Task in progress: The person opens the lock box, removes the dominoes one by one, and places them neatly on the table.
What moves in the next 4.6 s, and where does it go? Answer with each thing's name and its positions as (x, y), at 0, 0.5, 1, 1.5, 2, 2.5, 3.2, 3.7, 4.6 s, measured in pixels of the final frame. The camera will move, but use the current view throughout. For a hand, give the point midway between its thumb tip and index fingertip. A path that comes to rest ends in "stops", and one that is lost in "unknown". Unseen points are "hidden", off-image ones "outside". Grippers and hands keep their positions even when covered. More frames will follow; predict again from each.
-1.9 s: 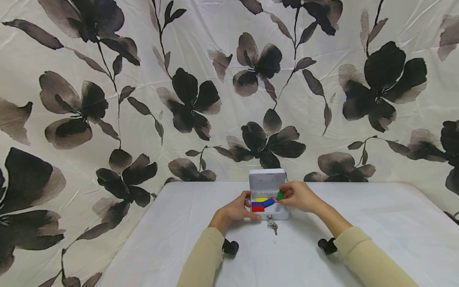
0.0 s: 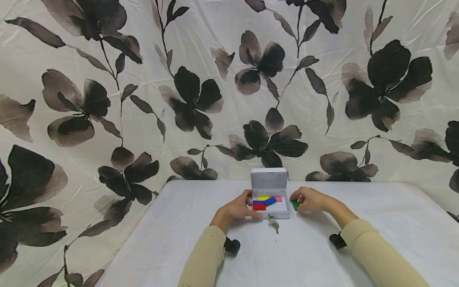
right hand: (286, 204) (290, 201) (274, 196) (266, 202) (262, 203) (258, 203) (256, 202) (255, 203) (260, 200)

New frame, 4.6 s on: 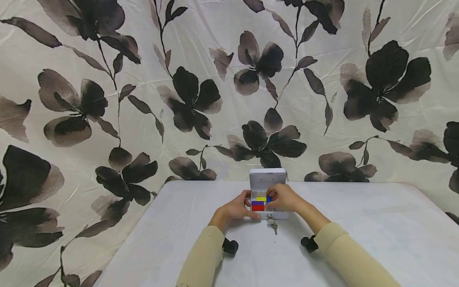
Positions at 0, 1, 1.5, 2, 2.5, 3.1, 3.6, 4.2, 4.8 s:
blue domino: (269, 199) (293, 197) (303, 202) (302, 203) (301, 203) (302, 204) (302, 205) hidden hidden
right hand: (259, 200) (282, 198) (292, 202) (292, 204) (291, 204) (291, 204) (289, 199) (272, 198) (262, 200)

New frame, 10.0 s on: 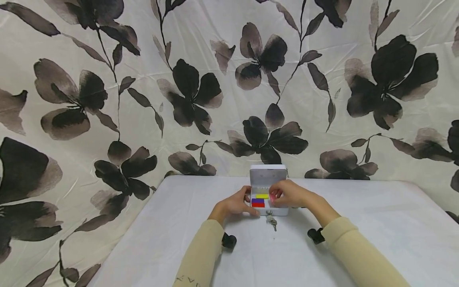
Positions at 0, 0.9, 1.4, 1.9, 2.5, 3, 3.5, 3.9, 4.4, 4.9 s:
pink domino: (273, 197) (288, 195) (302, 194) (309, 198) (312, 202) stops
right hand: (263, 198) (278, 194) (291, 195) (299, 198) (301, 201) (301, 202) (300, 202) (302, 201) (294, 197) (278, 196)

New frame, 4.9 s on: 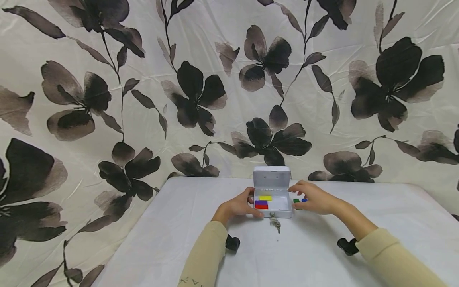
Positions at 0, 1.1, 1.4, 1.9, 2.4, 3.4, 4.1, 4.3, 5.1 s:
yellow domino: (265, 198) (265, 198) (265, 198) (266, 198) (272, 199) (272, 199) (273, 195) (274, 193) (285, 190)
right hand: (282, 197) (265, 198) (261, 199) (258, 202) (261, 203) (264, 203) (265, 197) (265, 195) (277, 191)

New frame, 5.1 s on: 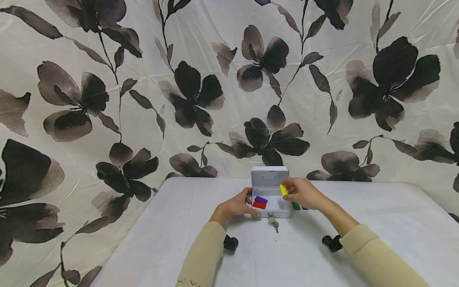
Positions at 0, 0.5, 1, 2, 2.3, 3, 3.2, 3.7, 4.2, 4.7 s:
yellow domino: (283, 190) (298, 192) (312, 195) (322, 202) (322, 202) (322, 202) (323, 203) (323, 203) (323, 203) hidden
right hand: (275, 191) (289, 193) (302, 197) (313, 203) (313, 203) (314, 202) (316, 203) (316, 203) (300, 200) (282, 199)

